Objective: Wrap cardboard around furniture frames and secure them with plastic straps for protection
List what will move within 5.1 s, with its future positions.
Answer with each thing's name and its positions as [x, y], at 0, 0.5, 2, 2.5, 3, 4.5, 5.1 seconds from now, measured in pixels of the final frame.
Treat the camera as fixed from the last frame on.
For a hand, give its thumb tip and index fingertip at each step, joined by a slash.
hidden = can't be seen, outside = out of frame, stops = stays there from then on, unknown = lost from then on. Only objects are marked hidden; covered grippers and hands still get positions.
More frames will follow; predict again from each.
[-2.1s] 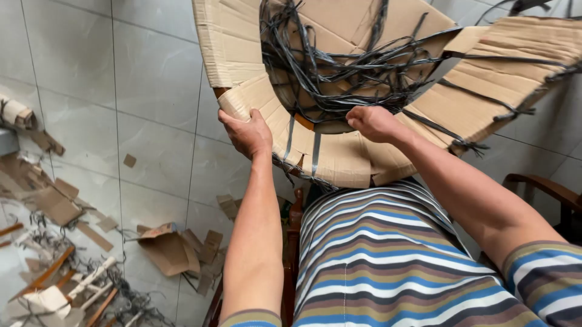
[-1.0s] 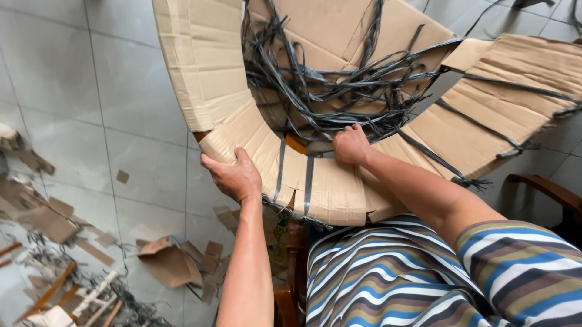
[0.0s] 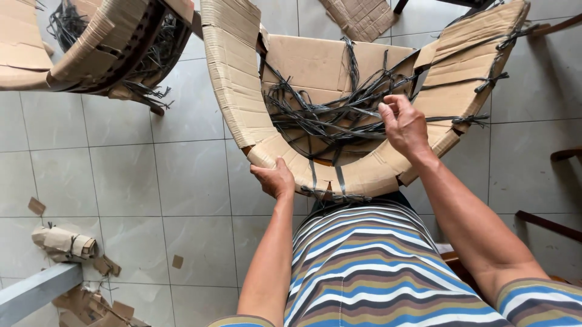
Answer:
black plastic strap: [373, 113] [368, 149] [381, 175] [459, 200] [440, 190] [362, 152] [412, 175]
left hand: [279, 161]/[251, 164] [367, 159]/[361, 126] [381, 169]/[375, 179] [387, 173]/[379, 166] [409, 167]/[395, 165] [369, 143]/[372, 147] [403, 141]/[402, 149]
right hand: [380, 106]/[384, 101] [375, 132]/[367, 128] [381, 182]/[374, 178] [464, 205]/[453, 203] [439, 199]/[437, 195] [360, 181]/[360, 182] [409, 177]/[398, 180]

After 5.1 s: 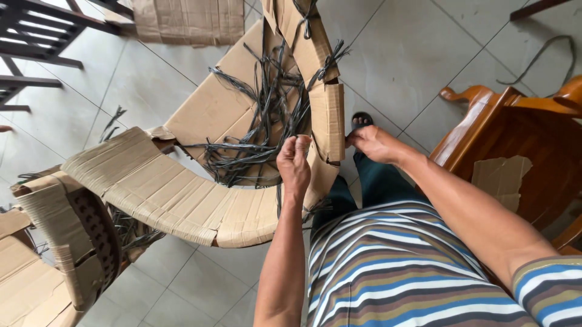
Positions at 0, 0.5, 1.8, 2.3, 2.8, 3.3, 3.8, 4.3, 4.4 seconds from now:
black plastic strap: [344, 141] [338, 150] [330, 143] [324, 149] [327, 157] [329, 154] [331, 152] [339, 154] [340, 155]
left hand: [302, 135]/[310, 138] [332, 144]/[336, 144] [331, 143]/[332, 153] [320, 138]/[321, 149] [321, 141]/[319, 134] [337, 162]/[328, 153] [328, 160]/[323, 162] [326, 157]/[332, 163] [332, 150]/[340, 154]
right hand: [348, 138]/[345, 147] [348, 152]/[347, 158] [343, 140]/[340, 135] [335, 152]/[329, 150] [333, 161]/[328, 161] [334, 153]/[328, 158] [342, 150]/[340, 151] [364, 150]/[363, 152] [369, 150]/[369, 153]

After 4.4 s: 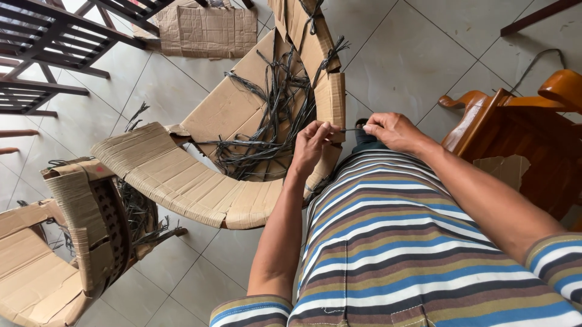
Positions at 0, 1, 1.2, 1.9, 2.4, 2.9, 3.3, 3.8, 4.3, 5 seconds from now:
black plastic strap: [340, 131] [333, 125] [337, 127] [332, 124] [333, 125] [332, 121] [332, 121] [330, 122] stops
left hand: [333, 123]/[339, 127] [339, 129]/[338, 131] [336, 127]/[336, 131] [336, 126]/[338, 126] [339, 123]/[339, 129] [331, 125]/[323, 115] [336, 133]/[324, 115] [333, 133]/[326, 113] [331, 132]/[332, 132] [335, 132]/[334, 132]
right hand: [367, 129]/[367, 133] [341, 124]/[339, 126] [349, 119]/[346, 123] [336, 126]/[336, 127] [341, 126]/[338, 127] [339, 125]/[341, 126] [338, 125]/[337, 124] [336, 128]/[338, 127] [337, 126]/[337, 130] [334, 129]/[334, 130]

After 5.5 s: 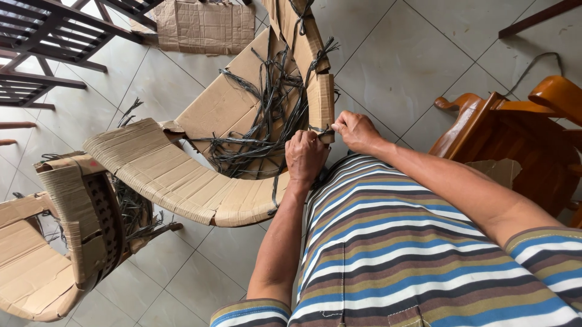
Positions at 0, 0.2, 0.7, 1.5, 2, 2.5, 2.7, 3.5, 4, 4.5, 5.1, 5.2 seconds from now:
cardboard-wrapped curved wooden chair: [242, 122] [242, 122] [247, 124] [242, 130] [248, 133] [249, 134] [250, 131] [254, 129] stops
black plastic strap: [324, 133] [326, 130] [322, 131] [284, 206] stops
black plastic strap: hidden hidden hidden hidden hidden hidden hidden [278, 141] [271, 138] [223, 141] [216, 209] [223, 217]
left hand: [315, 140]/[314, 141] [323, 144]/[312, 137] [330, 166]/[311, 151] [315, 170]/[296, 158] [235, 205]/[213, 223] [235, 206]/[222, 218] [235, 208]/[224, 219] [236, 209]/[223, 223] [236, 209]/[222, 224] [234, 207]/[224, 219] [230, 230]/[231, 211] [228, 224]/[241, 230]
right hand: [334, 126]/[339, 129] [346, 122]/[345, 122] [321, 146]/[330, 139] [317, 141]/[328, 137] [323, 140]/[329, 138] [331, 141]/[349, 139] [321, 156]/[351, 159] [282, 143]/[279, 139] [274, 140]/[277, 138] [222, 137]/[226, 144] [212, 198]/[207, 206] [207, 190]/[202, 200]

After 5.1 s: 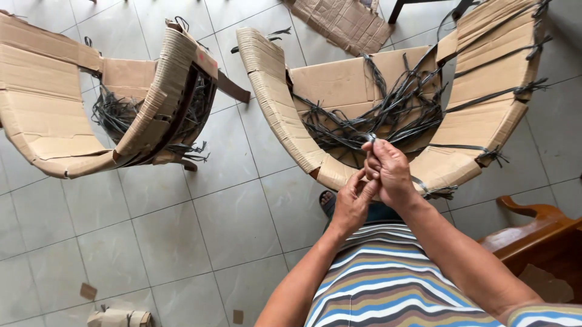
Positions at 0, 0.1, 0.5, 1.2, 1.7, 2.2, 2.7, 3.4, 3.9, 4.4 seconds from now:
black plastic strap: [370, 154] [370, 167] [388, 170] [390, 178] [413, 179] [402, 179] [373, 196] [300, 190] [305, 171] [323, 110]
left hand: [377, 181]/[372, 167] [365, 176]/[370, 191] [313, 188]/[315, 202] [261, 185]/[264, 203] [254, 195]/[260, 209] [334, 183]/[332, 177] [372, 200]/[373, 205] [269, 196]/[271, 212] [261, 176]/[262, 189] [255, 122]/[261, 134]
right hand: [376, 141]/[364, 147] [382, 130]/[369, 136] [482, 106]/[462, 113] [542, 112]/[526, 123] outside/[573, 120] [463, 135]/[459, 125] [377, 191]/[373, 192] [326, 181]/[330, 184] [339, 167]/[340, 167] [352, 105]/[353, 115]

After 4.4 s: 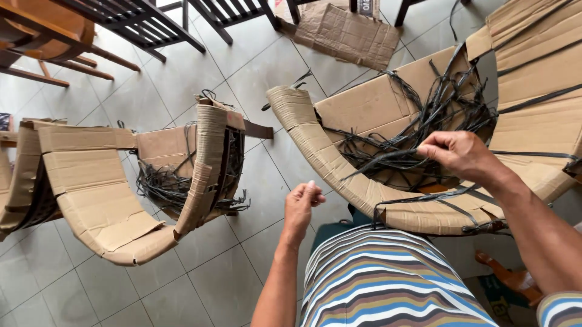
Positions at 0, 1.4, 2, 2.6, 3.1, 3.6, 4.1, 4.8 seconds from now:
black plastic strap: [387, 161] [379, 164] [310, 98] [287, 110] [281, 101] [289, 108] [279, 104] [280, 108]
left hand: [313, 183]/[321, 192] [296, 134]/[304, 139] [261, 114]/[269, 116] [292, 110]/[295, 118] [286, 100]/[283, 119] [284, 103]/[286, 114] [277, 96]/[283, 112] [276, 94]/[280, 110]
right hand: [420, 151]/[421, 159] [325, 125]/[324, 128] [328, 92]/[329, 101] [285, 103]/[290, 107] [287, 100]/[283, 87] [302, 108]/[306, 113] [283, 114]/[281, 92] [286, 120]/[287, 122]

